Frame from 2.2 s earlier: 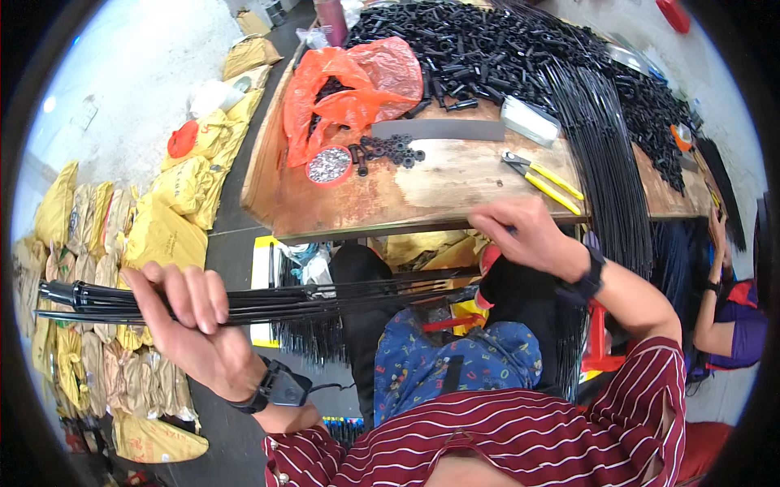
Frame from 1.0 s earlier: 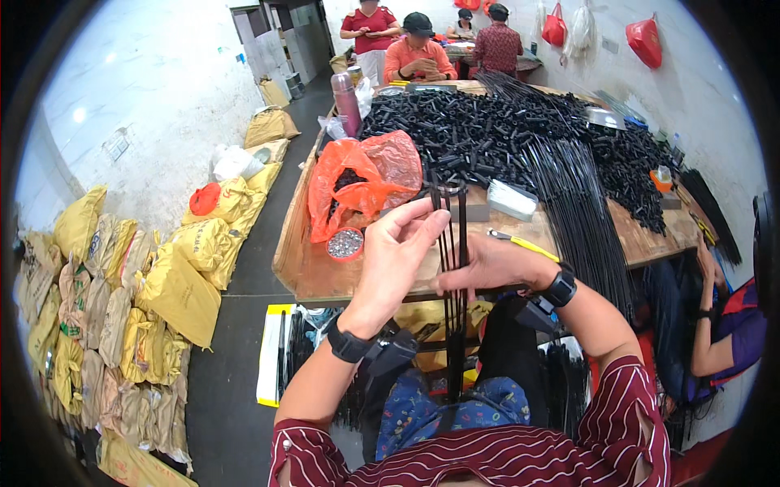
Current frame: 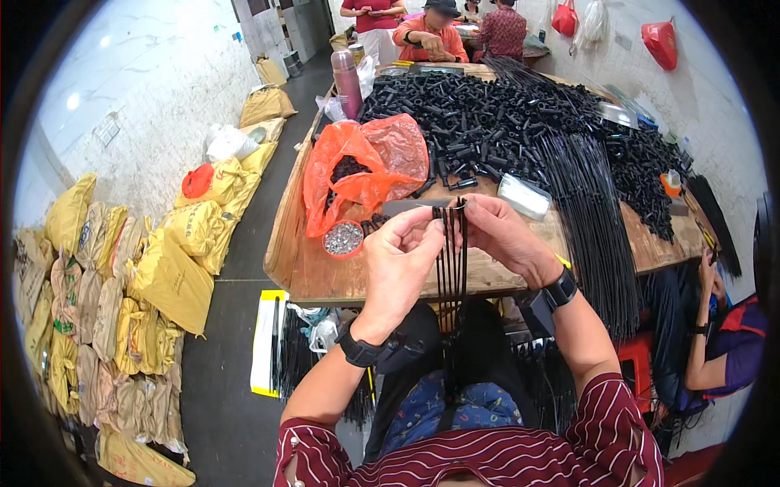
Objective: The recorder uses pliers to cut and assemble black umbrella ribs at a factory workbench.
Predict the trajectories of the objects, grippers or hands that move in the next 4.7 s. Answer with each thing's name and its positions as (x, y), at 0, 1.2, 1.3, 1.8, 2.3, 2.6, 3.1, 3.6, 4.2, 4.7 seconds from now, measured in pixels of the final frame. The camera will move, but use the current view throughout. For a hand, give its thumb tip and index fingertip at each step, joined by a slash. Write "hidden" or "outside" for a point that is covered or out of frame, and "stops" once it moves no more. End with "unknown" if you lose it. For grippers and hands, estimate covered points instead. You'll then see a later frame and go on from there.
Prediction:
bundle of black umbrella ribs: (451, 298) (472, 293) (481, 293) (474, 293) (478, 286) (470, 287) (458, 293) stops
small black plastic notch ring: hidden hidden hidden hidden hidden (410, 190) (435, 196) (441, 197) stops
left hand: (438, 224)/(435, 210) (427, 218)/(426, 208) (374, 218)/(374, 212) (376, 215)/(371, 211) (386, 222)/(381, 215) (409, 197)/(405, 189) (434, 206)/(433, 186) (435, 209)/(439, 183) (438, 212)/(439, 190) (436, 214)/(437, 192)
right hand: (465, 203)/(452, 217) (494, 193)/(492, 208) (504, 192)/(503, 209) (500, 193)/(498, 210) (499, 193)/(496, 206) (487, 192)/(486, 208) (471, 199)/(466, 212) (443, 237)/(445, 237) (446, 231)/(441, 230) (444, 231)/(438, 230)

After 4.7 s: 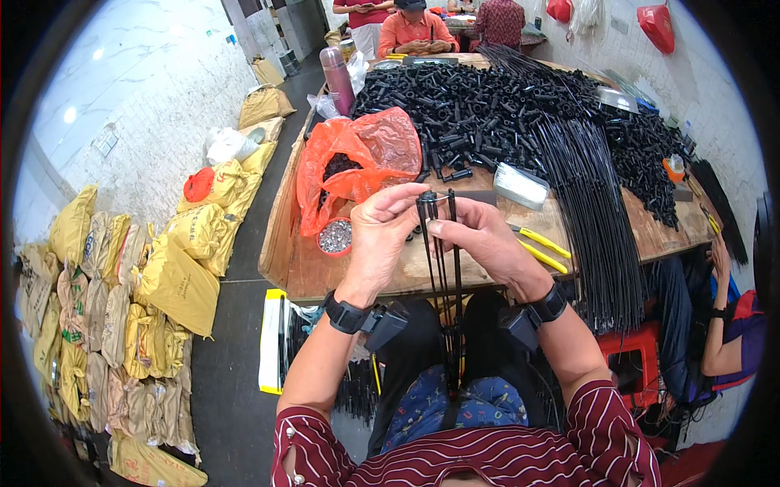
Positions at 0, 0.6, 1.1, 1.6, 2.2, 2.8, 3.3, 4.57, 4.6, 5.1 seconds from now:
small black plastic notch ring: (428, 196) (420, 197) (418, 195) (424, 197) (422, 194) (415, 197) stops
left hand: (425, 208)/(425, 185) (417, 207)/(420, 186) (410, 202)/(418, 184) (412, 206)/(422, 183) (425, 206)/(423, 187) (421, 209)/(423, 189) (419, 200)/(422, 181) (425, 211)/(419, 180) (424, 211)/(419, 181) (423, 201)/(423, 182)

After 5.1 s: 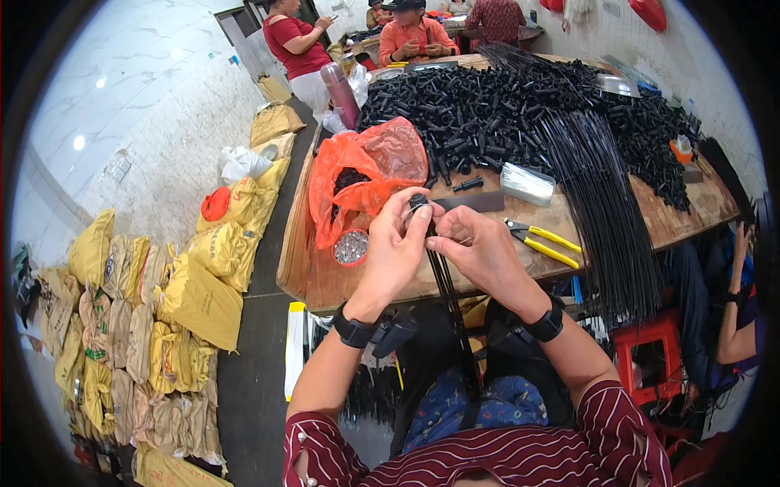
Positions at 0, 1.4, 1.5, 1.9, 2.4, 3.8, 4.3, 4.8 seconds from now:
bundle of black umbrella ribs: (448, 295) (454, 299) (455, 297) (459, 301) (465, 304) (460, 290) stops
yellow-handled cutting pliers: (539, 240) (539, 240) (539, 240) (539, 240) hidden (531, 225) (509, 227) (514, 220)
small black plastic notch ring: (418, 202) (434, 207) (434, 203) (448, 209) (450, 208) (444, 196) stops
left hand: (429, 210)/(428, 191) (453, 218)/(454, 206) (452, 214)/(451, 201) (466, 220)/(470, 206) (471, 220)/(464, 195) (450, 197)/(461, 188) stops
right hand: (436, 240)/(445, 237) (463, 214)/(455, 220) (465, 212)/(459, 216) (476, 218)/(462, 197) (478, 211)/(479, 203) (528, 238)/(530, 222) (506, 241)/(501, 212) (505, 231)/(495, 196)

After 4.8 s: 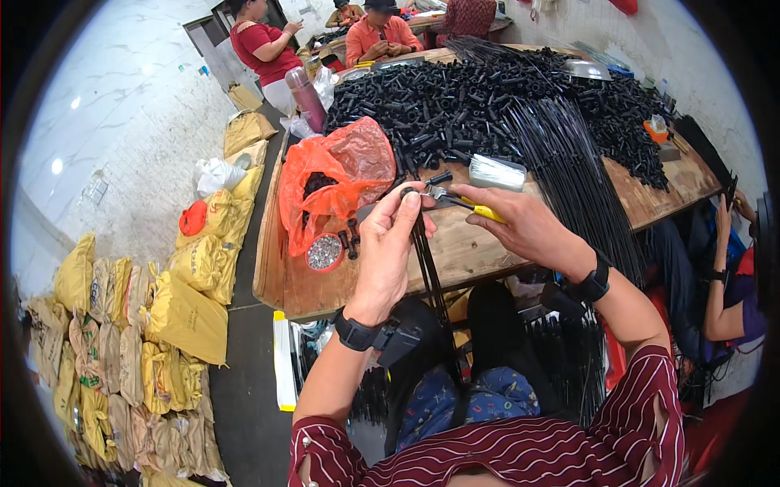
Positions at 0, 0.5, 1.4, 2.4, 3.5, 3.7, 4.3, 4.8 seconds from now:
bundle of black umbrella ribs: (433, 286) (433, 286) (436, 287) (426, 289) (415, 288) (420, 285) (418, 290) (422, 292)
yellow-handled cutting pliers: (478, 209) (476, 209) (478, 210) (477, 226) (456, 206) (457, 215) (451, 210) (458, 232)
left hand: (413, 195)/(426, 185) (414, 195)/(428, 187) (412, 195)/(426, 187) (402, 197)/(428, 197) (390, 195)/(411, 193) (388, 189)/(415, 190) (390, 189)/(414, 190) (393, 192)/(420, 195)
right hand: (472, 222)/(459, 187) (472, 223)/(452, 189) (468, 227)/(456, 198) (486, 239)/(473, 222) (493, 237)/(486, 183) (491, 243)/(480, 194) (490, 231)/(478, 187) (480, 233)/(460, 241)

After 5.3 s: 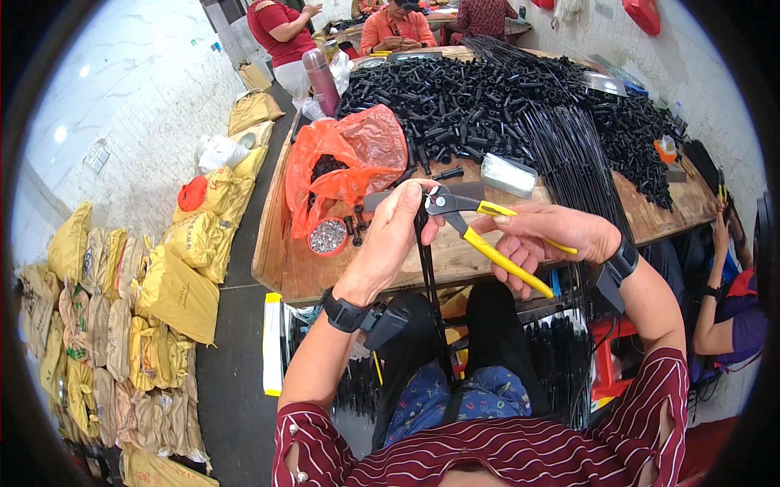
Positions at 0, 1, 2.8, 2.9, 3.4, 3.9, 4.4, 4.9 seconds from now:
yellow-handled cutting pliers: (483, 224) (484, 235) (488, 225) (489, 225) (483, 233) (472, 231) (379, 209) (319, 231)
left hand: (415, 184)/(442, 188) (418, 186)/(448, 193) (423, 188)/(448, 189) (424, 189)/(450, 191) (419, 188)/(444, 190) (412, 181)/(438, 188) (412, 206)/(442, 214) (394, 205)/(420, 213)
right hand: (498, 219)/(469, 234) (501, 233)/(473, 243) (504, 226)/(477, 230) (505, 226)/(480, 230) (495, 238)/(472, 234) (484, 238)/(469, 245) (391, 228)/(381, 214) (337, 241)/(335, 226)

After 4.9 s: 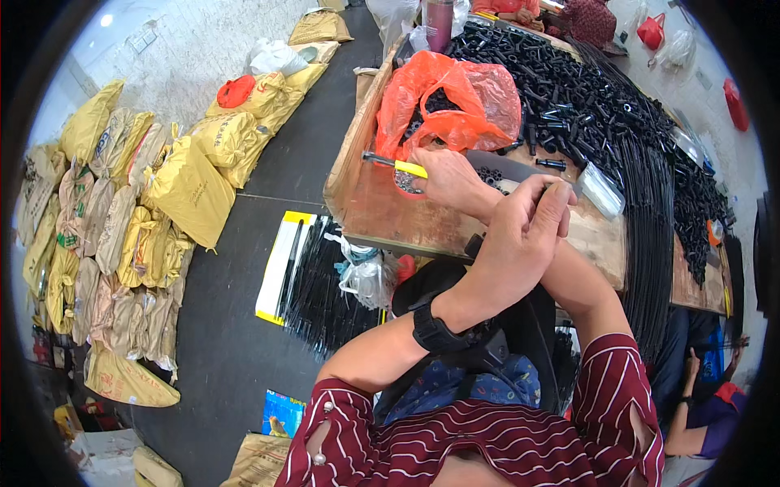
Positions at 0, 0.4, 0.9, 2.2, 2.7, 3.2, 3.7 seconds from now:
bundle of black umbrella ribs: hidden hidden (518, 295) (521, 263) (537, 269) stops
yellow-handled cutting pliers: (402, 166) (400, 168) (399, 171) (576, 155) (590, 160) (602, 160) (606, 163)
left hand: (562, 187)/(572, 203) (541, 175)/(555, 194) (542, 185)/(555, 201) (526, 151)/(542, 160) (551, 158)/(565, 166) (562, 161)/(571, 165) (562, 158)/(576, 170)
right hand: (419, 184)/(422, 168) (415, 182)/(416, 168) (418, 183)/(417, 171) (550, 165)/(550, 153) (562, 168)/(561, 155) (574, 173)/(579, 162) (600, 170)/(588, 165)

